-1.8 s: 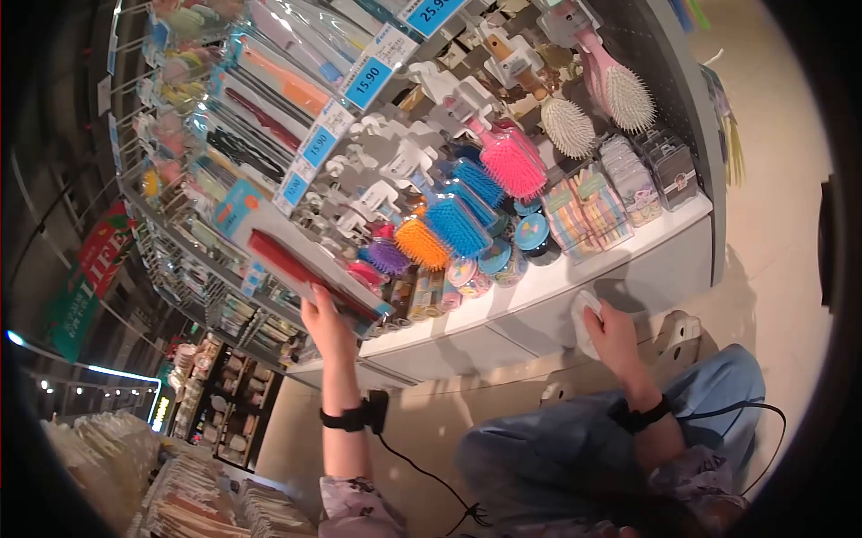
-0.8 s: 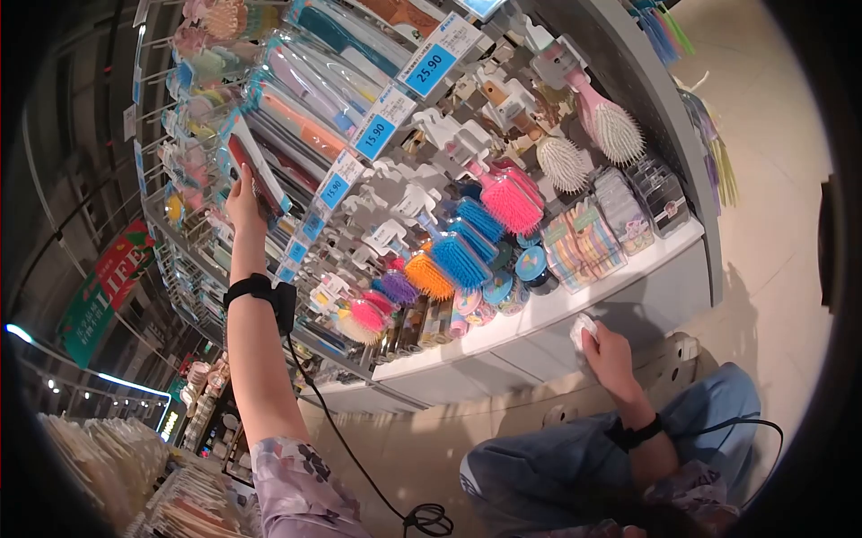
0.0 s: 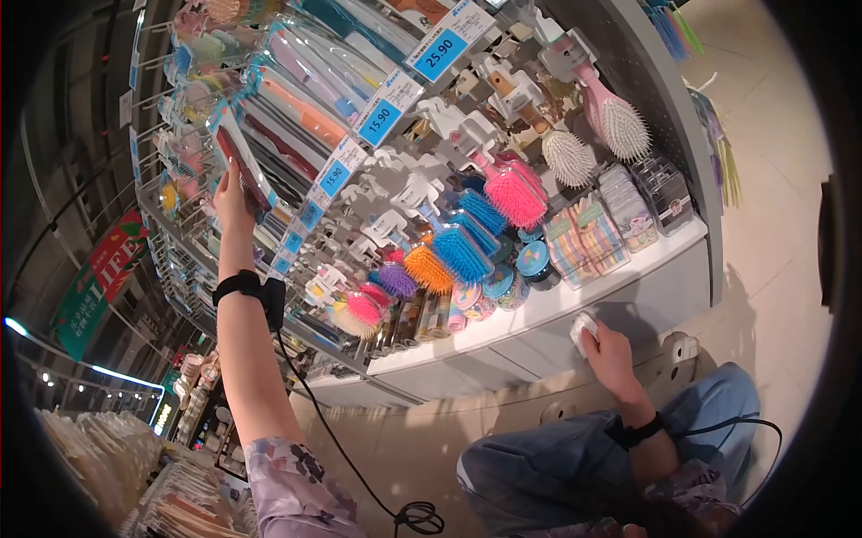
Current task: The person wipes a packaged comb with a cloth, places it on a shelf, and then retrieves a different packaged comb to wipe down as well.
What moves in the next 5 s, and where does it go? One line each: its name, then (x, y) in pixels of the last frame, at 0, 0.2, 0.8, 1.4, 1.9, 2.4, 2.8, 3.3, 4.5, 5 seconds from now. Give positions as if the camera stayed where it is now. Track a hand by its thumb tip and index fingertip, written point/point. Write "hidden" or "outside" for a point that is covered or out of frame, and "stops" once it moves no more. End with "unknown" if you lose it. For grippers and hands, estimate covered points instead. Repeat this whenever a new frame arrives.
packaged red comb: (242, 161) (249, 156) (275, 148) stops
bunch of packaged black combs: (262, 171) (262, 171) (262, 171) (239, 195) (231, 185) (255, 243) (238, 192) (253, 174) (251, 187) (210, 185)
left hand: (230, 160)/(240, 160) (234, 154)/(246, 154) (296, 182)/(257, 195) (237, 208)/(225, 214) (223, 205)/(224, 207) (265, 249)/(272, 252) (236, 178)/(251, 191) (261, 158)/(269, 185) (253, 179)/(259, 176) (198, 206)/(206, 197)

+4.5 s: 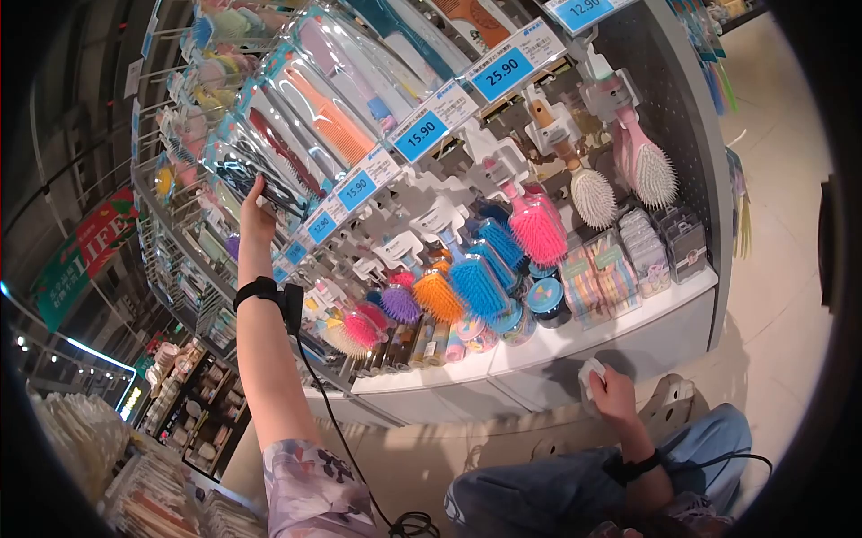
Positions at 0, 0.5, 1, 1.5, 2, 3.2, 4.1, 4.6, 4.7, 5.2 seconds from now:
white cloth: (590, 382) (590, 383) (591, 389) (593, 385) (610, 369) (609, 373) (603, 366) (602, 372) (602, 373) (600, 381)
bunch of packaged black combs: (259, 186) (214, 177) (204, 200) (426, 433) (558, 487) (582, 500) stops
packaged black comb set: hidden hidden hidden hidden hidden hidden (275, 165) (267, 174) (253, 181) (213, 285)
left hand: (259, 177)/(267, 175) (196, 198)/(206, 189) (181, 210)/(192, 203) (400, 460)/(416, 440) (549, 502)/(545, 490) (390, 375)/(394, 357) (297, 159)/(295, 174) (270, 172)/(273, 176) (251, 179)/(254, 180) (205, 298)/(225, 271)
right hand: (594, 375)/(598, 378) (594, 376)/(599, 381) (593, 376)/(598, 379) (597, 372)/(602, 377) (615, 358)/(616, 362) (612, 363)/(614, 366) (607, 362)/(605, 364) (607, 363)/(606, 362) (606, 362)/(604, 359) (603, 365)/(604, 367)

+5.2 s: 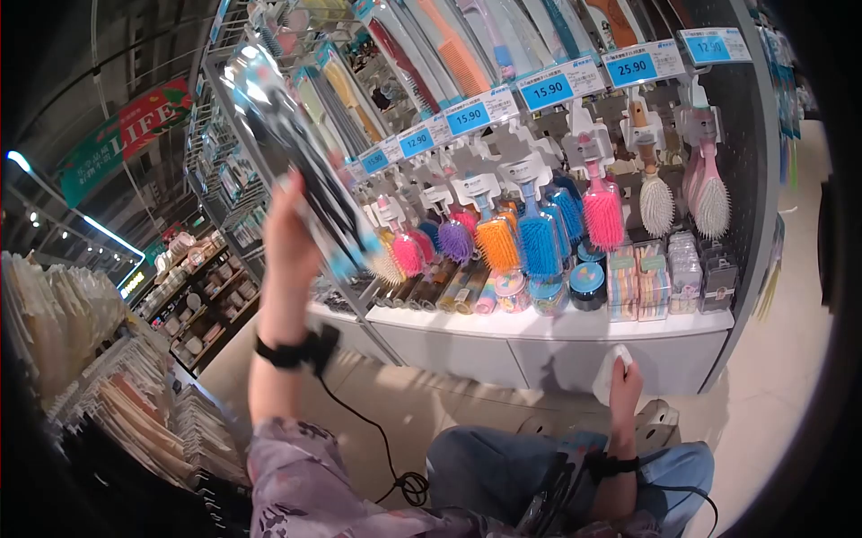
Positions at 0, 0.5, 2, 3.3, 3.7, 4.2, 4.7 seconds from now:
white cloth: (612, 374) (610, 389) (593, 359) (595, 354) (632, 352) (638, 347) (637, 345)
packaged black comb set: (299, 164) (592, 369) (560, 359) (579, 390) (599, 395) stops
left hand: (293, 172)/(321, 153) (582, 404)/(585, 388) (553, 383)/(557, 368) (579, 398)/(594, 382) (587, 419)/(602, 400) stops
right hand: (619, 360)/(618, 363) (613, 367)/(607, 359) (608, 375)/(599, 355) (590, 377)/(593, 353) (628, 368)/(641, 343) stops

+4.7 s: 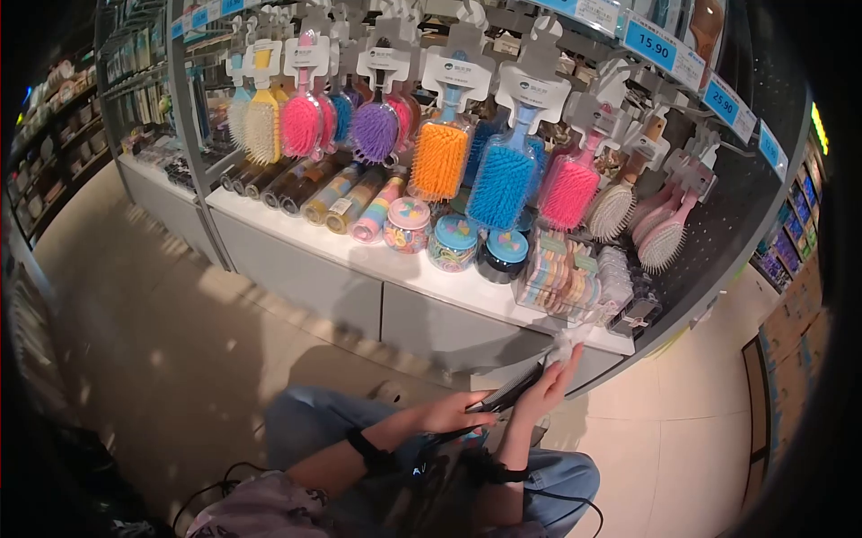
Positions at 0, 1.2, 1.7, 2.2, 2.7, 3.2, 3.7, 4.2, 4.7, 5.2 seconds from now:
white cloth: (564, 346) (546, 341) (542, 420) (549, 491) (540, 373) (574, 442) (596, 473) (591, 462) (578, 449) (544, 368)
packaged black comb set: (512, 390) (505, 387) (500, 377) (507, 380) (503, 391) (511, 388) (513, 388) (513, 390) (509, 394) (499, 401)
left hand: (496, 417)/(506, 399) (495, 413)/(505, 398) (487, 395)/(499, 384) (493, 399)/(503, 389) (490, 402)/(506, 391) (490, 406)/(502, 396) stops
right hand: (555, 365)/(567, 347) (546, 367)/(556, 351) (546, 456)/(558, 441) (572, 528)/(589, 499) (554, 386)/(551, 358) (594, 458)/(588, 448) (611, 475)/(622, 492) (608, 455)/(605, 474) (607, 468)/(605, 442) (571, 386)/(584, 356)

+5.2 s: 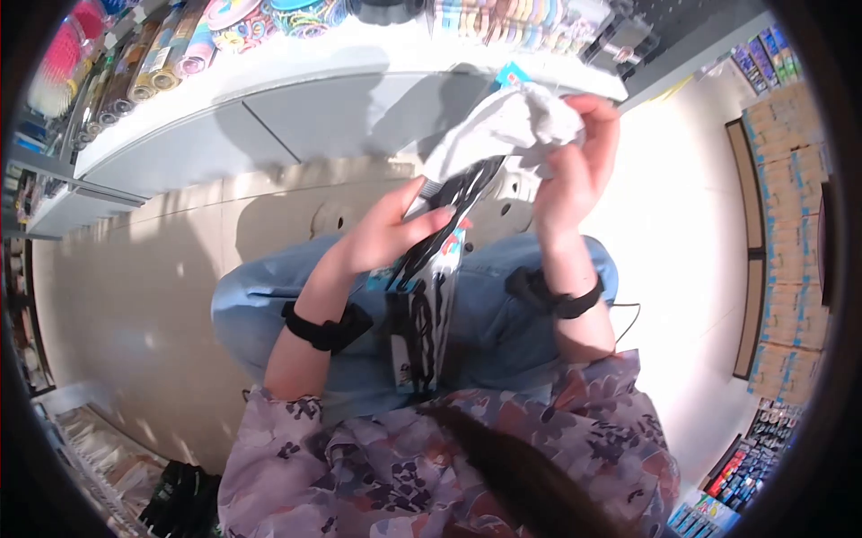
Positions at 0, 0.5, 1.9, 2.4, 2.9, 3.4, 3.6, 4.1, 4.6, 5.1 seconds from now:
white cloth: (505, 128) (386, 128) (526, 82) (422, 140) (400, 146) (403, 146) (369, 176) (374, 167) stops
packaged black comb set: (451, 195) (424, 177) (460, 216) (447, 215) (436, 207) (424, 199) (422, 185) (417, 185) stops
left hand: (448, 212)/(459, 187) (410, 188)/(425, 162) (424, 188)/(464, 226) (395, 174)/(469, 220) (374, 164)/(448, 183) (355, 161)/(436, 175) (354, 155)/(424, 155) (346, 160)/(412, 158) (360, 160)/(413, 151) (354, 160)/(416, 155)
right hand: (560, 153)/(569, 99) (439, 157)/(402, 130) (538, 97)/(539, 84) (461, 166)/(448, 142) (441, 179)/(423, 156) (448, 191)/(424, 166) (435, 221)/(402, 201) (438, 212)/(406, 195) (432, 218)/(407, 202) (441, 205)/(414, 187)

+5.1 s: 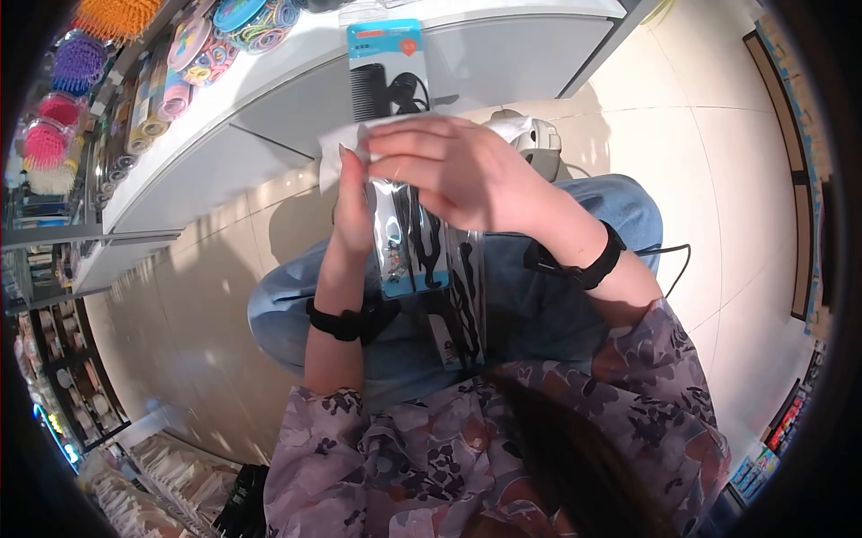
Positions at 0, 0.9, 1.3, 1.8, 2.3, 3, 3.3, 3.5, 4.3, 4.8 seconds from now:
white cloth: (345, 152) (370, 86) (349, 131) (347, 112) (350, 149) (363, 120) (346, 162) (346, 158) (367, 170) (370, 179)
packaged black comb set: (400, 161) (406, 160) (383, 154) (382, 153) (400, 160) (410, 165) (395, 164) stops
left hand: (330, 152)/(397, 128) (340, 157)/(420, 134) (308, 153)/(363, 116) (309, 153)/(376, 122) (322, 151)/(386, 121) (334, 148)/(421, 132) (311, 151)/(381, 125) (305, 156)/(374, 124) (301, 156)/(391, 126) (303, 150)/(400, 124)
right hand: (427, 176)/(389, 165) (451, 131)/(411, 103) (435, 163)/(387, 148) (436, 148)/(395, 134) (425, 176)/(389, 166) (432, 154)/(396, 136) (417, 188)/(379, 178) (422, 192)/(376, 179) (427, 190)/(400, 185) (430, 208)/(416, 202)

